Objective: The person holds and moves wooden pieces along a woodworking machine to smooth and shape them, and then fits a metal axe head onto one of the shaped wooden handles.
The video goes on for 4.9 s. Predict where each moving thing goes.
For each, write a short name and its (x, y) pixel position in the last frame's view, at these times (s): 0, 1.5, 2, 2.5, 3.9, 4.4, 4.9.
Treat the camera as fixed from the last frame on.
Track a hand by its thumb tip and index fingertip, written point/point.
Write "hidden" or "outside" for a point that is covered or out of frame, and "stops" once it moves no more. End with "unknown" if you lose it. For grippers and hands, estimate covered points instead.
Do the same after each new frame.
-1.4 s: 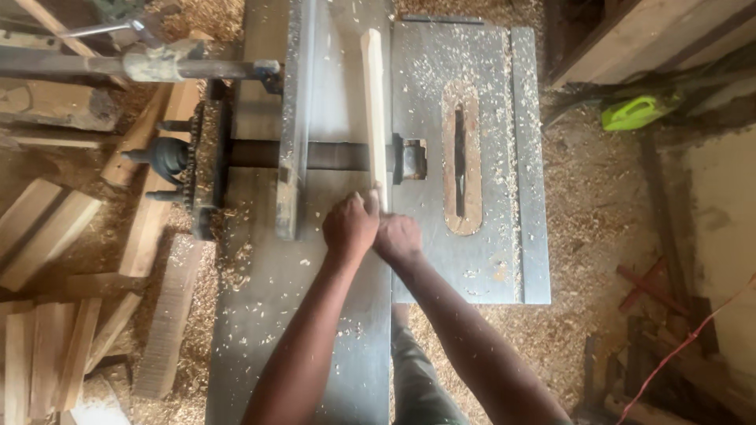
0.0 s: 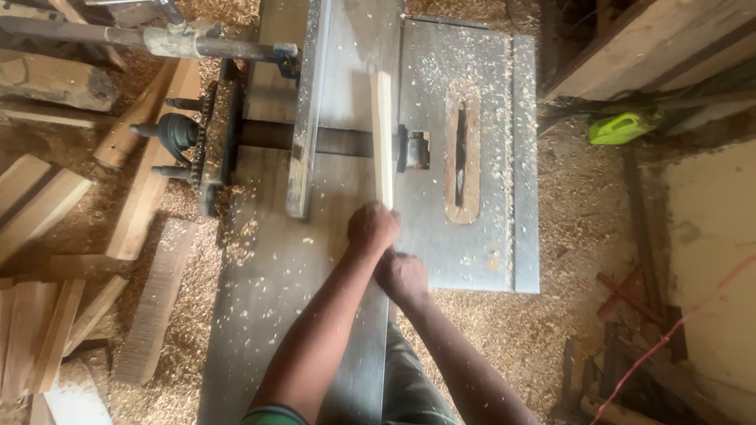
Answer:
pale wooden axe handle: (384, 168) (383, 222) (386, 141) (388, 211) (389, 191) (379, 160) (387, 197)
left hand: (394, 211)/(385, 221) (390, 265)/(381, 275) (393, 188)/(385, 202) (390, 259)/(382, 273) (394, 234)/(381, 252) (393, 198)/(378, 205) (393, 234)/(382, 247)
right hand: (380, 262)/(386, 255) (379, 319)/(385, 291) (385, 232)/(389, 226) (382, 307)/(386, 311) (387, 285)/(403, 256) (380, 252)/(384, 240) (385, 291)/(397, 261)

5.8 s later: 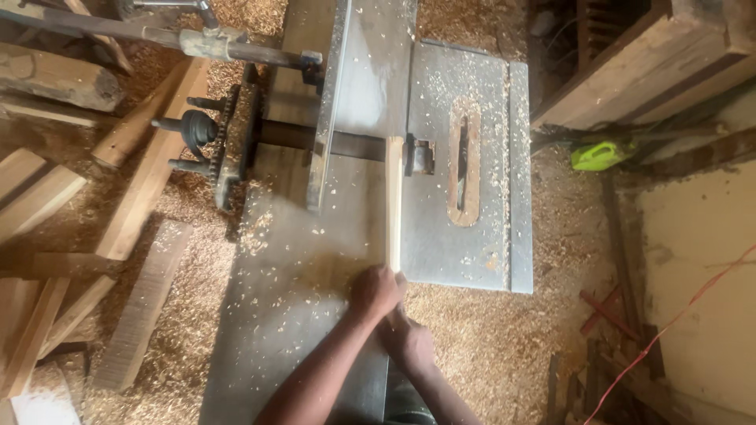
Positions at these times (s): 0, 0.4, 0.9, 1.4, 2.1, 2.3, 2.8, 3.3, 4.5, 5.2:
pale wooden axe handle: (393, 227) (391, 143) (388, 214) (393, 154) (389, 217) (395, 194) (391, 158) (395, 196) (386, 208) (390, 147)
left hand: (399, 271)/(388, 286) (399, 187)/(388, 200) (393, 260)/(386, 272) (395, 194)/(386, 209) (393, 259)/(383, 271) (397, 236)/(388, 251) (397, 204)/(386, 212) (398, 239)/(389, 257) (394, 260)/(384, 272) (395, 191)/(383, 204)
right hand: (383, 318)/(391, 296) (385, 232)/(390, 237) (381, 307)/(385, 312) (383, 237)/(387, 229) (382, 308)/(384, 306) (387, 282)/(401, 257) (382, 244)/(388, 245) (397, 282)/(395, 273) (385, 301)/(401, 274) (381, 236)/(385, 232)

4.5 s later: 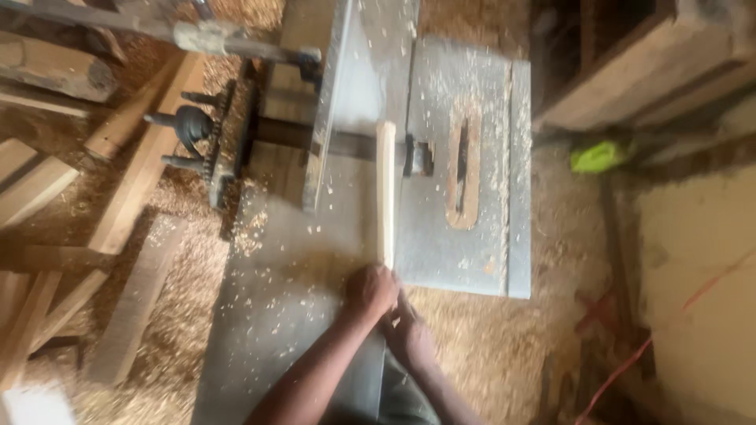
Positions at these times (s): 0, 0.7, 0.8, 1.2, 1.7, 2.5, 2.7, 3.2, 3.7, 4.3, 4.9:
pale wooden axe handle: (386, 217) (392, 155) (391, 175) (392, 218) (388, 149) (400, 148) (395, 135) (394, 186) (414, 207) (403, 138) (400, 164)
left hand: (393, 271)/(382, 283) (396, 200)/(383, 213) (395, 219)/(382, 232) (394, 266)/(384, 283) (395, 193)/(380, 206) (400, 187)/(396, 211) (406, 181)/(394, 194) (406, 232)/(396, 244) (410, 260)/(399, 273) (400, 296)/(395, 300) (382, 330)/(375, 333)
right hand: (382, 315)/(399, 286) (380, 247)/(384, 242) (381, 265)/(384, 254) (382, 311)/(384, 293) (381, 242)/(384, 235) (406, 225)/(398, 217) (397, 220)/(407, 195) (393, 277)/(398, 256) (419, 287)/(418, 275) (412, 214)/(425, 185) (399, 247)/(411, 216)

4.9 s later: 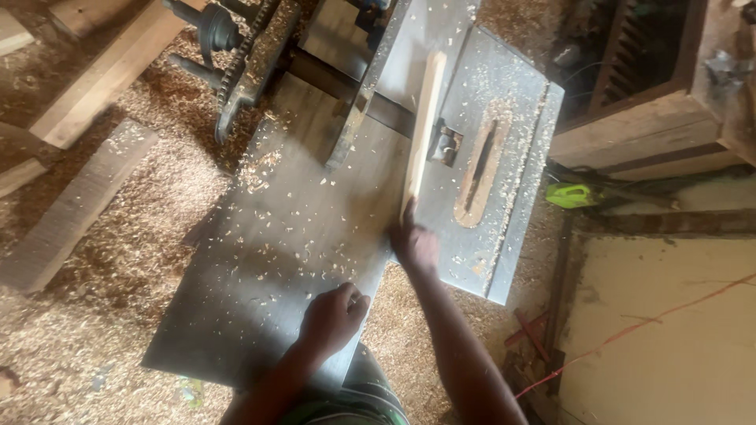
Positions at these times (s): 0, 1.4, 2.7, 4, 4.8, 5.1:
pale wooden axe handle: (421, 142) (409, 167) (541, 385) (706, 128) (668, 119) (647, 84)
dark metal axe head: hidden hidden hidden (719, 70) (704, 82) (714, 67)
left hand: (367, 299)/(356, 301) (406, 216)/(393, 224) (532, 311)/(536, 294) (639, 102)/(625, 99) (693, 79)/(701, 81) (716, 66)/(697, 73)
right hand: (394, 223)/(416, 196) (379, 256)/(384, 263) outside (675, 151)/(661, 155) (660, 104)/(645, 103) (649, 32)/(631, 42)

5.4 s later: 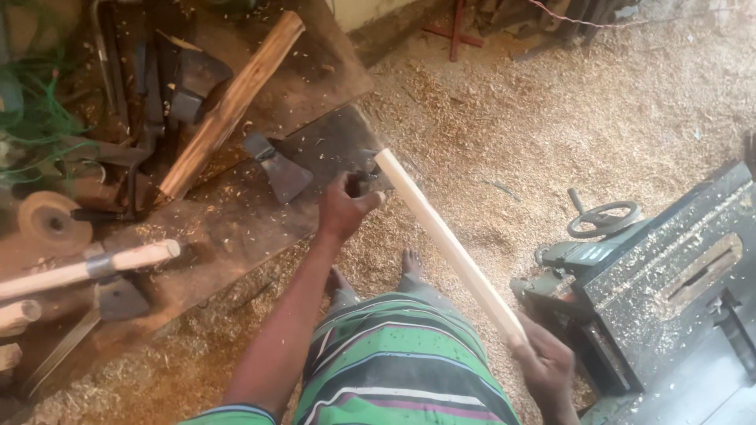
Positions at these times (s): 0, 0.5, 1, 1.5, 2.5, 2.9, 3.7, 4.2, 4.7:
pale wooden axe handle: (455, 251) (527, 267) (457, 157) (474, 136) (487, 101) (500, 144) (515, 126) (475, 193) (515, 339)
dark metal axe head: (360, 183) (452, 215) (457, 180) (500, 187) (475, 99) (504, 149) (514, 161) (429, 83) (340, 146)
left hand: (379, 195)/(366, 183) (442, 233)/(433, 217) (444, 195)/(446, 171) (511, 167)/(498, 167) (489, 97)/(479, 97) (545, 164)/(539, 141) (520, 155)/(517, 147) (439, 104)/(427, 92) (356, 155)/(320, 135)
right hand: (515, 336)/(517, 311) (608, 352)/(602, 329) (485, 283)/(482, 261) (497, 316)/(491, 295) (513, 266)/(503, 241) (527, 330)/(511, 324) (485, 291)/(484, 278) (513, 306)/(525, 288) (475, 414)/(484, 411)

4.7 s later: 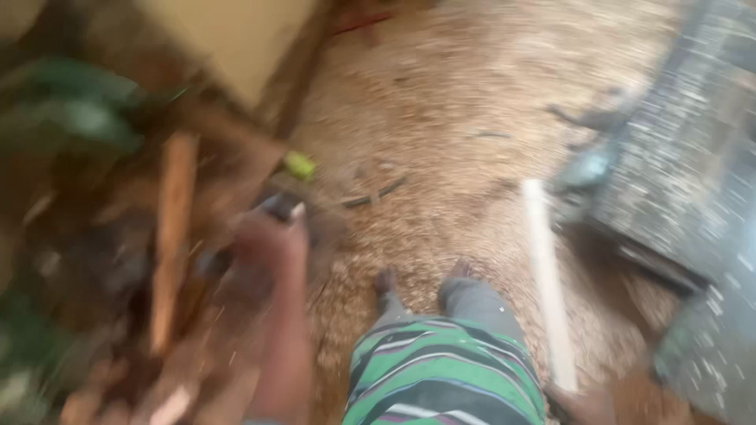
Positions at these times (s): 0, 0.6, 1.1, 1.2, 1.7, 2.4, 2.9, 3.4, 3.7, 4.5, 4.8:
pale wooden axe handle: (549, 287) outside outside outside (730, 306) outside outside (747, 224) outside outside outside
left hand: (298, 209)/(257, 211) (646, 303)/(688, 281) (652, 369)/(671, 362) (685, 352)/(703, 341) (735, 359)/(710, 359) outside outside/(751, 277) (751, 275)/(720, 285) outside/(731, 264) outside outside/(740, 260)
right hand: (543, 381)/(553, 373) outside outside outside (700, 381)/(695, 371) outside/(751, 305) outside (698, 309)/(712, 298) (711, 295)/(721, 285) outside outside

